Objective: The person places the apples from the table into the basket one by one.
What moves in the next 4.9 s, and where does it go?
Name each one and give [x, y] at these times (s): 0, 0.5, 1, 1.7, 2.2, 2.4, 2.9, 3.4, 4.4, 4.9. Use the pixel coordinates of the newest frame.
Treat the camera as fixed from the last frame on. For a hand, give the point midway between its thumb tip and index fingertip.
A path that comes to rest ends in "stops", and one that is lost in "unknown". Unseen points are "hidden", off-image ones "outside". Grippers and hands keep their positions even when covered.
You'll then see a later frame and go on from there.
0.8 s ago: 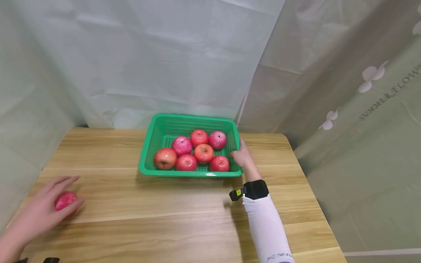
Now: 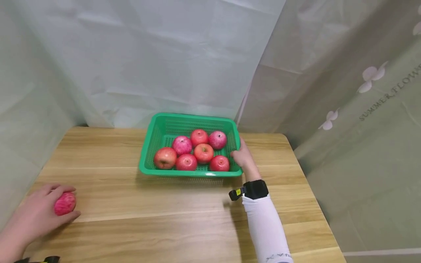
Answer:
pinkish-red streaked apple: [64, 203] [63, 204] [59, 203] [83, 179] [110, 155] [129, 145] [158, 137] [163, 131] [170, 130] [171, 132]
left hand: [67, 204] [62, 202] [54, 201] [81, 179] [105, 157] [126, 149] [156, 141] [159, 134] [165, 133] [166, 135]

